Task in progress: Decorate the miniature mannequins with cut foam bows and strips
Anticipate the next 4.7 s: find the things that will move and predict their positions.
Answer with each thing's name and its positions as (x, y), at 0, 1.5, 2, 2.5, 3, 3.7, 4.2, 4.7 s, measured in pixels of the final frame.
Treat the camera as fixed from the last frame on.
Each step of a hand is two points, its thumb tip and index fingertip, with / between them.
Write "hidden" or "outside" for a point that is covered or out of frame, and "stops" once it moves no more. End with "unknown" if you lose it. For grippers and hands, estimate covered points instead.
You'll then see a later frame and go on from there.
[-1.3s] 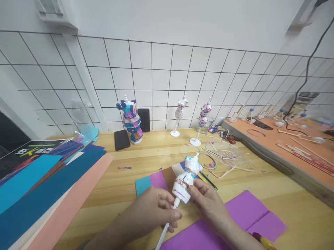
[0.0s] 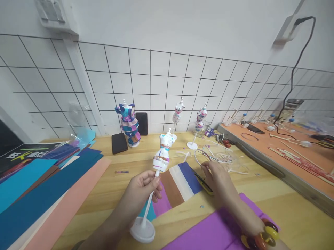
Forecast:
white mini mannequin with teal bow: (160, 167) (158, 170) (158, 168) (169, 173) (175, 184) (178, 185) stops
thin roll of double-sided tape: (204, 160) (188, 172) (191, 174) (182, 190) (189, 197) (193, 199) stops
long white tape backing strip: hidden (183, 232) (186, 233) (187, 232) (176, 206) (171, 202) stops
left hand: (162, 177)/(161, 181) (172, 186)/(162, 183) (170, 184)/(164, 183) (171, 181)/(169, 188) (184, 205)/(178, 193) (179, 189)/(175, 200) (179, 188)/(172, 202) (180, 188)/(173, 203)
right hand: (202, 168)/(201, 169) (194, 194)/(184, 189) (199, 191)/(185, 182) (190, 204)/(188, 209) (184, 195)/(187, 204) (183, 197)/(188, 205) stops

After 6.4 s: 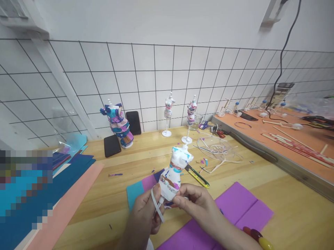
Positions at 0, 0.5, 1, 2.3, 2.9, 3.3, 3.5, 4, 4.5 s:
white mini mannequin with teal bow: (169, 187) (169, 187) (169, 187) (170, 190) (161, 181) (161, 181) (160, 181) (168, 190) (172, 195)
thin roll of double-sided tape: (174, 204) (173, 205) (175, 207) (176, 213) (174, 203) (174, 200) (173, 200) (181, 210) (183, 217)
long white tape backing strip: (157, 206) (157, 207) (155, 206) (157, 211) (153, 204) (153, 202) (152, 201) (159, 214) (162, 222)
left hand: (163, 185)/(160, 208) (162, 186)/(160, 208) (162, 188)/(159, 211) (158, 180)/(168, 209) (152, 176)/(162, 198) (153, 176)/(161, 198) (153, 175)/(160, 197) (161, 182)/(169, 208) (170, 186)/(174, 218)
right hand: (173, 198)/(175, 205) (173, 199)/(174, 205) (174, 200)/(172, 197) (175, 200)/(171, 187) (174, 194)/(174, 202) (175, 195)/(174, 203) (175, 194)/(174, 201) (174, 194)/(174, 200) (178, 206)/(169, 209)

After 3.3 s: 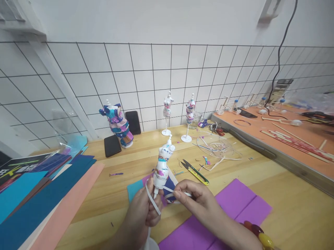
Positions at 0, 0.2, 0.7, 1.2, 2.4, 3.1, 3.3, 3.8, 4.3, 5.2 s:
white mini mannequin with teal bow: (160, 178) (160, 179) (167, 187) (172, 192) (175, 173) (171, 180) (170, 180) (164, 174) (166, 177) (166, 177)
thin roll of double-sided tape: (173, 197) (173, 197) (180, 206) (182, 213) (184, 210) (173, 210) (174, 213) (167, 196) stops
long white tape backing strip: (152, 199) (151, 198) (158, 211) (161, 218) (186, 212) (180, 216) (179, 218) (172, 209) (171, 207) (164, 204)
left hand: (153, 174)/(160, 195) (152, 174)/(160, 194) (161, 179)/(169, 204) (169, 184)/(174, 214) (180, 219)/(191, 219) (167, 192)/(170, 197) (165, 190)/(168, 188) (165, 185)/(164, 185) (167, 188)/(161, 195) (168, 187)/(167, 198)
right hand: (174, 192)/(174, 200) (174, 191)/(173, 198) (173, 191)/(173, 197) (177, 202)/(168, 206) (177, 178)/(176, 184) (173, 188)/(168, 193) (171, 188)/(165, 194) (174, 187)/(172, 194) (175, 187)/(165, 185) (176, 189)/(172, 187)

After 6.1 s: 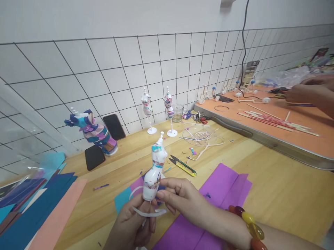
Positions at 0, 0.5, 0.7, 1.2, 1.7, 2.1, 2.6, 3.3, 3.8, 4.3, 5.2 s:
white mini mannequin with teal bow: (151, 188) (153, 195) (153, 195) (152, 193) (155, 178) (156, 177) (151, 187) (151, 187) (146, 184) (140, 182) (137, 186)
thin roll of double-sided tape: hidden hidden hidden hidden hidden hidden hidden hidden (155, 204) (153, 204) (149, 211)
yellow and black thread snips: (183, 166) (183, 166) (183, 166) (183, 166) (183, 166) (183, 166) (183, 166) (183, 166) (183, 166) (183, 166) (176, 167)
long white tape backing strip: (148, 214) (145, 224) (143, 227) (129, 208) (172, 217) (167, 224) (155, 235) (170, 230) (168, 236) (164, 213) (156, 240)
left hand: (152, 198)/(155, 206) (154, 206)/(160, 220) (153, 206)/(155, 226) (128, 183)/(131, 202) (178, 239)/outside (144, 197)/(142, 192) (148, 196)/(151, 183) (148, 199)/(147, 184) (145, 195)/(145, 182) (144, 193)/(137, 178) (146, 197)/(136, 176)
right hand: (156, 193)/(150, 193) (157, 200)/(154, 208) (158, 200)/(152, 204) (156, 196)/(154, 202) (160, 183)/(163, 190) (159, 183)/(160, 189) (154, 197)/(148, 200) (152, 197)/(145, 193) (152, 199)/(156, 199) (150, 214)/(156, 221) (174, 169)/(171, 169)

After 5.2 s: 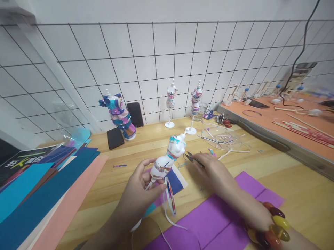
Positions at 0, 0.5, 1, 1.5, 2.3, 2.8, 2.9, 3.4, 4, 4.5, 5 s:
white mini mannequin with teal bow: (159, 171) (159, 173) (166, 180) (167, 181) (170, 184) (162, 177) (161, 176) (158, 172) (159, 170) (148, 165) (150, 166)
thin roll of double-sided tape: (170, 197) (168, 199) (170, 209) (170, 211) (171, 214) (169, 216) (170, 218) (174, 205) (180, 168) (184, 160) (188, 155)
yellow and black thread snips: (197, 163) (193, 162) (182, 193) (182, 193) (181, 195) (185, 177) (189, 165) (200, 165) stops
long white tape backing strip: (176, 224) (175, 226) (178, 227) (179, 227) (180, 227) (180, 229) (180, 233) (183, 224) (194, 200) (187, 214) (185, 213)
left hand: (169, 183)/(157, 162) (168, 186)/(157, 162) (172, 195)/(164, 165) (173, 197)/(164, 167) (175, 202)/(169, 171) (171, 198)/(163, 167) (170, 196)/(162, 166) (170, 187)/(160, 163) (165, 176)/(152, 158) (160, 169)/(160, 173) (166, 177)/(163, 172)
right hand: (193, 164)/(189, 164) (197, 162)/(190, 161) (187, 194)/(178, 197) (185, 195)/(177, 201) (184, 197)/(178, 199) (186, 177)/(182, 179) (189, 169)/(188, 170) (179, 192)/(175, 195) (181, 185)/(177, 185) (187, 176)/(180, 172) (191, 167)/(185, 165)

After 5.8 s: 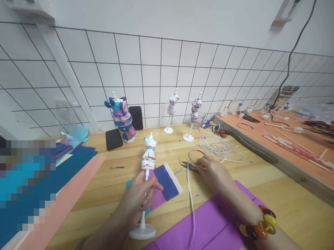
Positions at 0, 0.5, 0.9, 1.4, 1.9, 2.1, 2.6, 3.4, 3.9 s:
white mini mannequin with teal bow: (148, 165) (139, 163) stops
yellow and black thread snips: (192, 167) (193, 175) (198, 166) (193, 163) (191, 164) (191, 164) (192, 172) (194, 177) (194, 177)
long white tape backing strip: (192, 208) (192, 208) (192, 208) (192, 208) (192, 208) (192, 208) (192, 208) (164, 204) hidden
left hand: (158, 176)/(157, 177) (150, 171)/(149, 178) stops
right hand: (198, 166)/(196, 167) (203, 176)/(202, 183) (202, 170)/(204, 172) (196, 166)/(197, 166) (193, 167)/(195, 168) (193, 168)/(195, 168) (195, 176)/(191, 172) (200, 179)/(198, 186) unknown

